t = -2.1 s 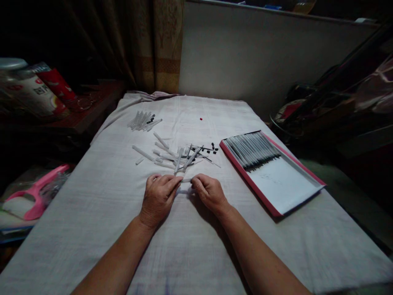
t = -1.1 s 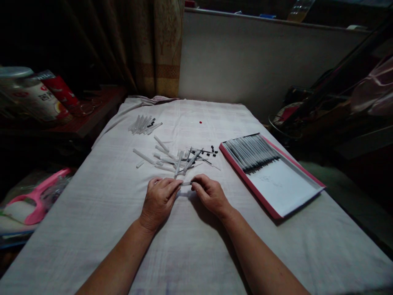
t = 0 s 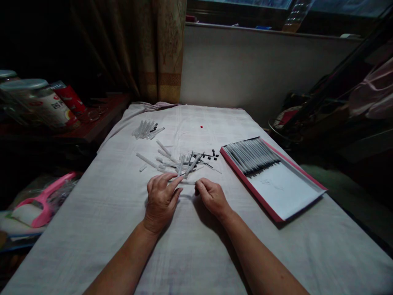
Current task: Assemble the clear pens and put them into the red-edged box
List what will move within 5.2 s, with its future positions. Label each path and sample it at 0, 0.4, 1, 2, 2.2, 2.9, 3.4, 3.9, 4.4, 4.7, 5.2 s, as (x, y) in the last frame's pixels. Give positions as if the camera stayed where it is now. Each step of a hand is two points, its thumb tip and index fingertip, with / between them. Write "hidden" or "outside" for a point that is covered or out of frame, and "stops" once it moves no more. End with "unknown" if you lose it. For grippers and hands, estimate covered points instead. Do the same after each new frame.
clear pen barrel: (179, 183) (167, 182) (150, 176) (182, 188) (185, 187) (184, 188) (187, 191) (240, 160) (259, 151) (259, 150) (272, 151)
clear pen cap: hidden hidden (192, 156) (202, 174) (200, 176) (195, 180) (194, 179) (237, 139) hidden hidden hidden
left hand: (179, 187)/(182, 180) (173, 179)/(173, 181) (157, 172)/(163, 178) (183, 191)/(186, 185) (184, 191)/(187, 185) (182, 193)/(187, 188) (183, 190)/(187, 188) (183, 187)/(183, 182) (183, 186)/(183, 182) (183, 186)/(183, 182) (180, 183)/(181, 180)
right hand: (197, 181)/(197, 192) (188, 185)/(188, 196) (191, 159)/(190, 158) (202, 172)/(201, 171) (199, 174)/(199, 173) (194, 181)/(195, 180) (192, 179)/(192, 179) (230, 142)/(227, 144) (248, 143)/(250, 144) (249, 141)/(248, 141) (195, 166)/(189, 165)

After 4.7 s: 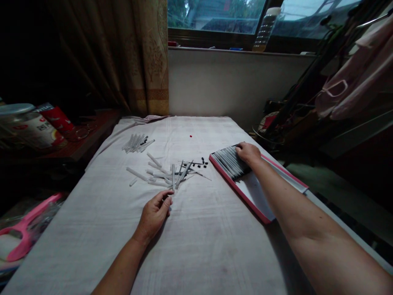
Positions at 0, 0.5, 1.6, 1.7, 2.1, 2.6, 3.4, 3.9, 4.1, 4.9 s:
clear pen barrel: (244, 157) (253, 157) (253, 157) (253, 157) (253, 157) hidden hidden hidden hidden hidden
clear pen barrel: (184, 174) (180, 180) (186, 216) (186, 218) (176, 193) (150, 189) (159, 197) (146, 193) (148, 193) (151, 194)
thin pen refill: hidden hidden hidden hidden (187, 174) (186, 171) (189, 167) (171, 177) (164, 178) hidden
left hand: (172, 198)/(173, 194) (169, 196)/(171, 192) (162, 193)/(164, 192) (162, 194)/(164, 192) (170, 200)/(174, 197) (155, 189)/(159, 192) (165, 197)/(168, 191) (152, 191)/(157, 187) (153, 191)/(156, 186) (155, 193)/(157, 187)
right hand: (235, 148)/(235, 148) (185, 177)/(180, 176) (188, 214)/(191, 213) (186, 219)/(190, 214) (182, 195)/(180, 196) (182, 170)/(179, 171) (181, 173)/(182, 172) (177, 178)/(172, 177) (169, 183)/(172, 184) (184, 186)/(184, 186)

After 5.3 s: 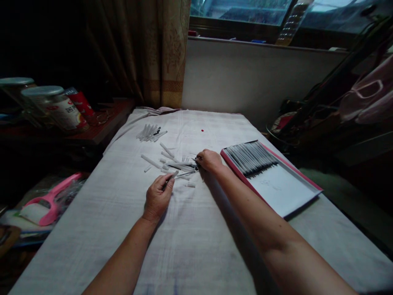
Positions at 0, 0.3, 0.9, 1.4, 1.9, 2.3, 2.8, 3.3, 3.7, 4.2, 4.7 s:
clear pen barrel: (168, 179) (169, 182) (165, 179) (181, 185) (183, 191) (185, 193) (185, 193) (184, 193) (184, 189) (178, 184) (177, 183)
black pen end plug: (198, 157) (199, 158) (196, 188) (198, 182) (195, 187) (197, 189) (197, 190) (196, 190) (197, 189) (197, 187) (196, 186)
left hand: (172, 179)/(174, 175) (175, 181)/(177, 176) (163, 173)/(163, 174) (183, 188)/(186, 184) (188, 193)/(191, 188) (189, 196)/(194, 191) (188, 195)/(192, 190) (189, 196)/(193, 191) (189, 193)/(192, 188) (180, 179)/(180, 183) (178, 177)/(175, 173)
right hand: (197, 158)/(197, 158) (198, 163)/(196, 162) (197, 188)/(196, 186) (198, 183)/(196, 179) (197, 188)/(194, 187) (199, 189)/(197, 193) (199, 191)/(197, 191) (198, 190)/(196, 194) (197, 186)/(202, 199) (200, 184)/(200, 197) (197, 179)/(196, 193)

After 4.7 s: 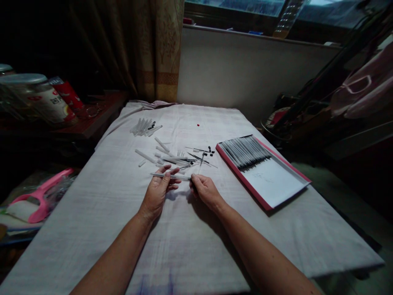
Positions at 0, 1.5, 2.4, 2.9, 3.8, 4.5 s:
clear pen barrel: (171, 177) (182, 186) (188, 181) (264, 144) (255, 147) (261, 145)
clear pen cap: hidden (194, 182) (196, 175) (261, 130) hidden hidden
left hand: (172, 171)/(170, 167) (178, 190)/(185, 183) (186, 185)/(188, 182) (181, 180)/(181, 174) stops
right hand: (191, 173)/(191, 187) (195, 181)/(193, 181) (191, 178)/(190, 176) (260, 134)/(258, 133) (249, 142)/(248, 138) (204, 147)/(202, 147)

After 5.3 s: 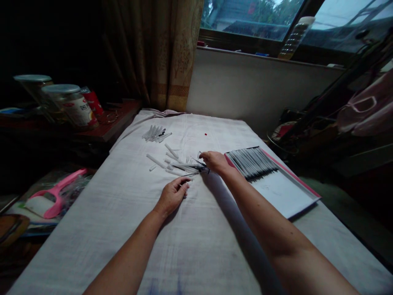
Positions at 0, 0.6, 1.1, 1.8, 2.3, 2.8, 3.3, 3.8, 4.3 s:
clear pen barrel: (173, 173) (174, 174) (179, 181) (191, 183) (178, 175) (175, 183) (188, 185) stops
thin pen refill: (202, 164) (202, 175) (221, 160) (221, 166) (193, 165) hidden hidden hidden hidden
black pen end plug: hidden hidden hidden hidden hidden (220, 162) (207, 181) (206, 185) (205, 185)
left hand: (190, 184)/(191, 180) (183, 180)/(184, 170) (185, 185)/(185, 180) (190, 190)/(190, 186) (182, 179)/(185, 176) (184, 182)/(187, 177) (187, 187)/(192, 181) (189, 189)/(193, 184) (189, 189)/(193, 184)
right hand: (203, 157)/(199, 156) (198, 176)/(197, 176) (218, 167)/(216, 165) (209, 173)/(210, 172) (209, 170)/(205, 167) (219, 164)/(217, 164) (207, 184)/(205, 180) (206, 184)/(205, 190) (207, 186)/(205, 188)

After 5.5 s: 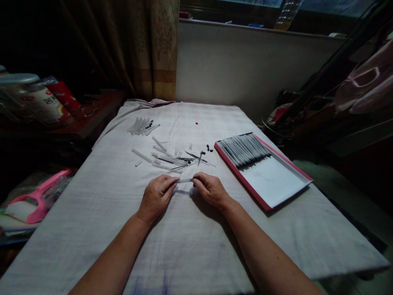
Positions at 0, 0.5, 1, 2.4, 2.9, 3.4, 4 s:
clear pen barrel: (180, 181) (177, 180) (170, 162) (174, 181) (176, 184) (179, 180) (226, 150)
black pen end plug: (193, 180) (192, 179) (189, 164) hidden hidden hidden hidden
clear pen cap: hidden hidden hidden (192, 169) (186, 176) (188, 174) (229, 132)
left hand: (175, 185)/(180, 179) (174, 183)/(180, 178) (161, 170)/(160, 164) (176, 184)/(179, 178) (177, 186)/(182, 180) (178, 185)/(183, 180) (180, 184)/(182, 179)
right hand: (194, 181)/(193, 185) (192, 176)/(192, 185) (189, 162)/(189, 174) (192, 165)/(193, 167) (185, 174)/(187, 172) (185, 174)/(188, 173) (224, 140)/(222, 137)

